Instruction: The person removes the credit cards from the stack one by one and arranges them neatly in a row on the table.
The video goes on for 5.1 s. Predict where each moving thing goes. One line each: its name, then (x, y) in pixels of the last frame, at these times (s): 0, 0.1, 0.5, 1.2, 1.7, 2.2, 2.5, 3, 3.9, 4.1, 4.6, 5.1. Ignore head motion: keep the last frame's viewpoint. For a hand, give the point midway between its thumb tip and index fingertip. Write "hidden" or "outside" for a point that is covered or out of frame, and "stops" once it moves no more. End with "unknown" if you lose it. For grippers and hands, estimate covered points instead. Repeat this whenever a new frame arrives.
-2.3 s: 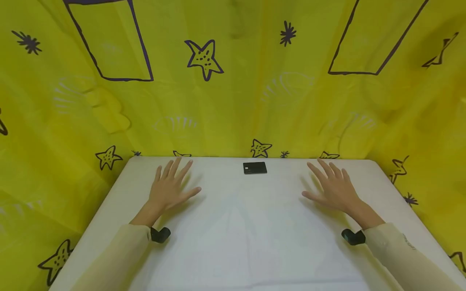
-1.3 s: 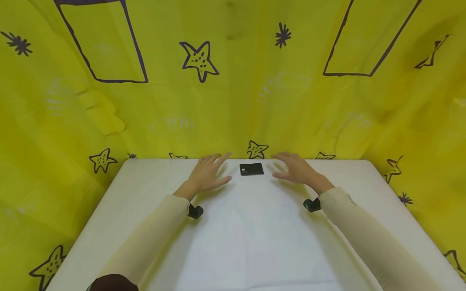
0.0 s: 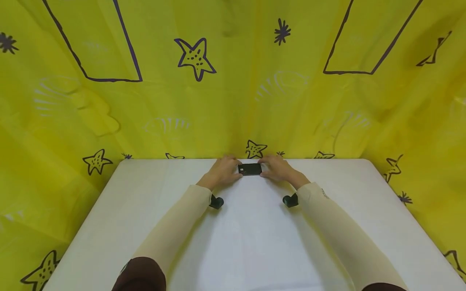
black credit card: (250, 169) (250, 168) (250, 168) (249, 166) (247, 160) (244, 158) (241, 160) (226, 163) (194, 175) (188, 179) (180, 189) (178, 195)
left hand: (245, 169) (245, 169) (245, 170) (244, 168) (241, 161) (238, 159) (235, 160) (219, 163) (187, 177) (181, 180) (173, 191) (172, 196)
right hand: (263, 169) (263, 169) (263, 169) (263, 167) (261, 161) (258, 160) (255, 160) (240, 164) (209, 176) (203, 179) (194, 190) (192, 195)

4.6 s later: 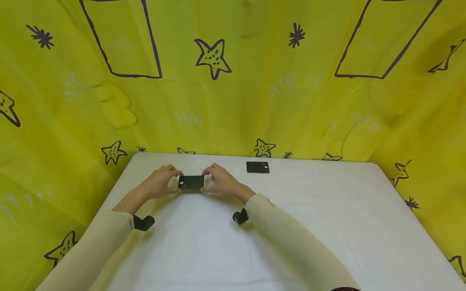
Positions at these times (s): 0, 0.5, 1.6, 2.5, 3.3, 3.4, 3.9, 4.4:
black credit card: (191, 183) (191, 188) (192, 189) (193, 190) (191, 193) stops
left hand: (184, 184) (183, 189) (182, 190) (182, 191) (186, 179) (187, 178) (190, 177) (196, 175)
right hand: (204, 184) (202, 189) (201, 191) (201, 191) (205, 177) (207, 176) (216, 173) (233, 169)

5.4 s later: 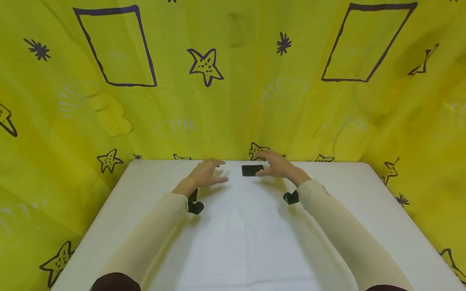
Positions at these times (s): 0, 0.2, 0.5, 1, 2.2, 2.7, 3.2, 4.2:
left hand: (229, 171) (238, 172) (247, 172) (249, 171) (249, 171) (249, 171) (249, 171) (245, 165)

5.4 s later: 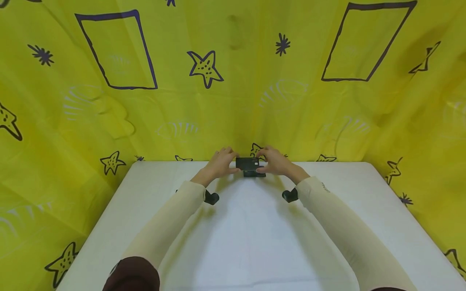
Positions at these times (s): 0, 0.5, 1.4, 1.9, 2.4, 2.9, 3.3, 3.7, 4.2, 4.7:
black credit card: (248, 164) (244, 166) (233, 171) (228, 176) (222, 181) (216, 186) (212, 190) (211, 194) stops
left hand: (243, 164) (240, 166) (229, 172) (222, 177) (217, 182) (210, 188) (207, 191) (206, 196) stops
right hand: (259, 165) (256, 167) (247, 173) (240, 177) (235, 182) (228, 187) (225, 191) (223, 195) stops

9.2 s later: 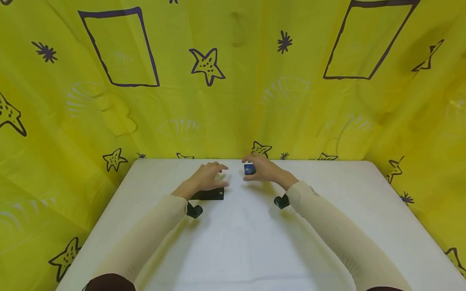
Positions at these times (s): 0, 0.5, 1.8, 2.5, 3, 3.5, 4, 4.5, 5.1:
left hand: (232, 177) (241, 174) (250, 170) stops
right hand: (247, 171) (256, 170) (265, 168) stops

